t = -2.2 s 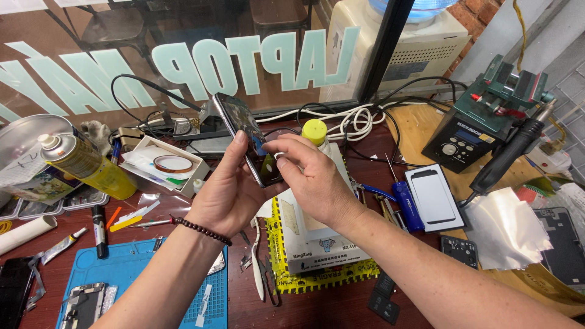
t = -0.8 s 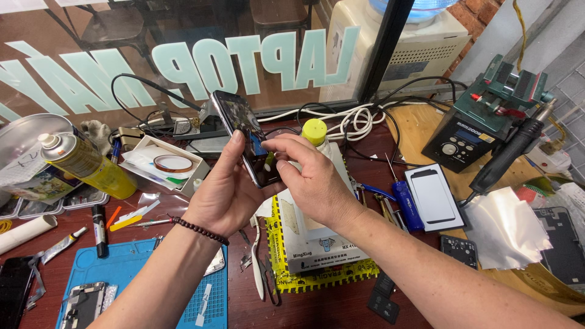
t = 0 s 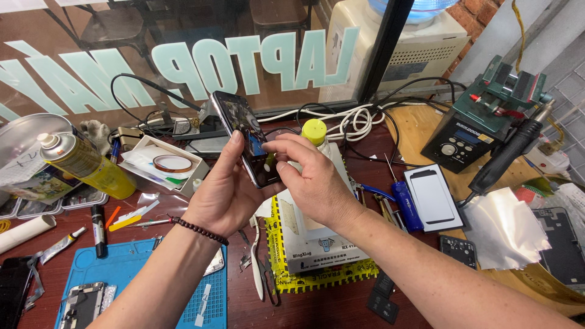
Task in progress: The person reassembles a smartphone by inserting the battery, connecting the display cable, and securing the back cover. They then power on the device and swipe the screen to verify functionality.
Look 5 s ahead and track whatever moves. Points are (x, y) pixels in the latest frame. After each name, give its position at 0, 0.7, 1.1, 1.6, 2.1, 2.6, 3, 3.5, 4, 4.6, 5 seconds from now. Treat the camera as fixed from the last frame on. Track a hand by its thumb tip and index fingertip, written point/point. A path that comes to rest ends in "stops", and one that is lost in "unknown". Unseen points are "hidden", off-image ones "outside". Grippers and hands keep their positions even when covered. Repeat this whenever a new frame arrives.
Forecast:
left hand: (234, 134)/(260, 138) (231, 134)/(258, 140) (235, 134)/(259, 137) (231, 134)/(261, 143) (229, 133)/(255, 141) (236, 139)/(252, 145) (237, 138)/(252, 144) (237, 138)/(252, 143) (237, 140)/(251, 144) (242, 140)/(262, 143) (249, 142)/(271, 135)
right hand: (280, 164)/(266, 145) (287, 165)/(271, 148) (284, 166)/(267, 143) (291, 167)/(274, 153) (291, 170)/(275, 161) (284, 174)/(274, 159) (282, 174)/(272, 159) (281, 175)/(269, 163) (278, 181)/(268, 162) (259, 184)/(271, 134) (249, 177)/(262, 108)

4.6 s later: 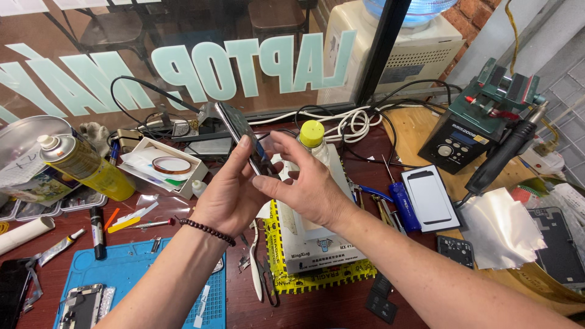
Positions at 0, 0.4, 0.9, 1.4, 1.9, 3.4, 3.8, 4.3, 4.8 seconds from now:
smartphone with exposed silver back: (246, 140) (251, 143) (256, 146) (256, 147) (264, 149) (272, 159) (272, 165) (271, 173) (273, 171)
left hand: (241, 141)/(261, 144) (248, 144)/(270, 137) (245, 147)/(272, 140) (245, 148)/(273, 141) (259, 156)/(284, 140) (256, 127)/(256, 97) (251, 128)/(260, 105) (252, 134)/(261, 114) (250, 136)/(260, 114)
right hand: (258, 185)/(270, 135) (248, 178)/(261, 110) (248, 180)/(268, 105) (242, 184)/(267, 103) (259, 187)/(267, 125) (270, 182)/(262, 150) (269, 186)/(263, 157) (268, 191)/(261, 167) (274, 185)/(262, 171)

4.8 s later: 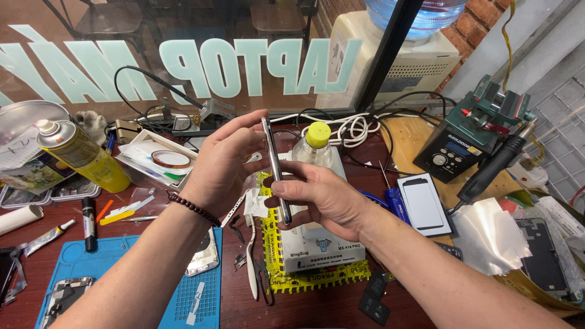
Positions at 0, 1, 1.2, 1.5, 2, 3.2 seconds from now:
smartphone with exposed silver back: (276, 169) (283, 169) (273, 169) (237, 167) (114, 168) outside
left hand: (255, 134)/(265, 113) (251, 145)/(254, 127) (250, 143)/(248, 133) (195, 130)/(209, 127) (91, 165)/(119, 167) outside
right hand: (278, 183)/(264, 169) (312, 164)/(255, 163) (302, 167)/(246, 161) (259, 171)/(213, 166) (92, 208)/(105, 166) outside

